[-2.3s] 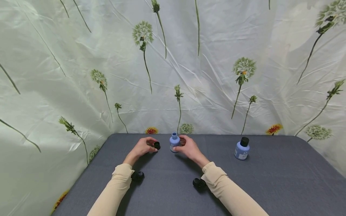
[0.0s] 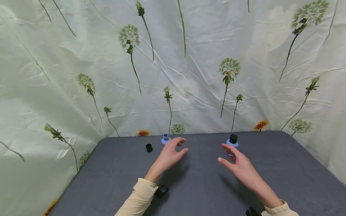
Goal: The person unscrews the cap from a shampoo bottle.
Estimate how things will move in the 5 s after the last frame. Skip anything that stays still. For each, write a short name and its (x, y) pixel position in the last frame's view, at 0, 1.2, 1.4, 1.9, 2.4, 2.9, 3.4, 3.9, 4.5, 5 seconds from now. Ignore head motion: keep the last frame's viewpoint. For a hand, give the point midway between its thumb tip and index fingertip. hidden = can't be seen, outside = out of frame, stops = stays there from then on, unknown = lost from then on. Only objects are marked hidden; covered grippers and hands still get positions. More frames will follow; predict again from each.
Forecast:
blue shampoo bottle: (232, 146) (232, 146) (232, 146) (232, 146) (232, 146) (232, 146) (231, 148) (231, 148) (227, 148) (221, 146)
black bottle cap: (234, 139) (234, 139) (234, 139) (234, 139) (234, 139) (234, 139) (233, 138) (233, 138) (228, 137) (222, 136)
left hand: (186, 146) (203, 149) (205, 148) (209, 147) (216, 143) (225, 140) (232, 140) (233, 140) (229, 138) (222, 137)
right hand: (218, 151) (239, 152) (239, 152) (239, 149) (236, 148) (232, 147) (230, 147) (229, 148) (225, 147) (219, 145)

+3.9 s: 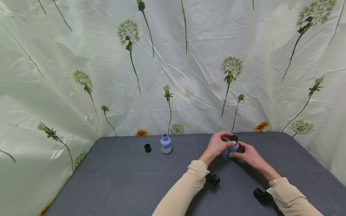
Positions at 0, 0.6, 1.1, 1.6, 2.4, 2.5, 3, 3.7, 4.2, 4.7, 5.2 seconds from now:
blue shampoo bottle: (232, 149) (228, 149) (222, 148) (213, 148) (201, 150) (200, 151) (197, 155) (198, 166) (199, 171) (198, 168) (199, 166)
black bottle cap: (234, 139) (230, 138) (224, 137) (213, 137) (201, 139) (200, 139) (195, 144) (195, 153) (195, 159) (195, 157) (195, 155)
left hand: (234, 141) (230, 139) (224, 138) (213, 138) (201, 140) (200, 141) (194, 145) (194, 154) stops
right hand: (230, 149) (226, 148) (220, 146) (210, 146) (198, 148) (197, 149) (194, 154) (193, 163) (195, 169) (193, 166) (194, 163)

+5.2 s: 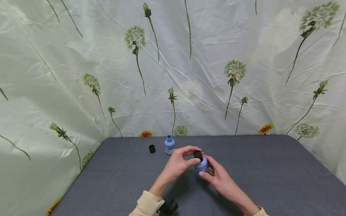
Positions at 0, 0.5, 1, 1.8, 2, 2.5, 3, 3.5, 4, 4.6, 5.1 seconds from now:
left hand: (199, 156) (200, 153) (199, 158) (195, 159) (196, 158) (195, 162) stops

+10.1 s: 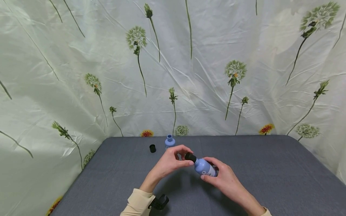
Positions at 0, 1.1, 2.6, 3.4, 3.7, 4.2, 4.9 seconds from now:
blue shampoo bottle: (205, 168) (206, 168) (206, 165) (210, 163) (212, 160) (219, 155) (227, 152)
black bottle cap: (190, 158) (188, 157) (188, 157) (188, 160) (190, 159) (195, 158) (202, 156)
left hand: (192, 159) (190, 158) (190, 159) (189, 163) (191, 161) (196, 160) (204, 159)
right hand: (200, 169) (201, 169) (203, 164) (207, 163) (210, 160) (218, 155) (226, 151)

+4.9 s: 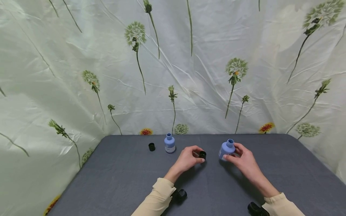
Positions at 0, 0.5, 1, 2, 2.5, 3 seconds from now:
blue shampoo bottle: (227, 151) (231, 148) (234, 146) (237, 144) stops
black bottle cap: (202, 155) (209, 152) (209, 148) (216, 147) stops
left hand: (204, 158) (209, 154) (211, 151) (217, 149) stops
right hand: (226, 150) (230, 148) (234, 146) (238, 143) stops

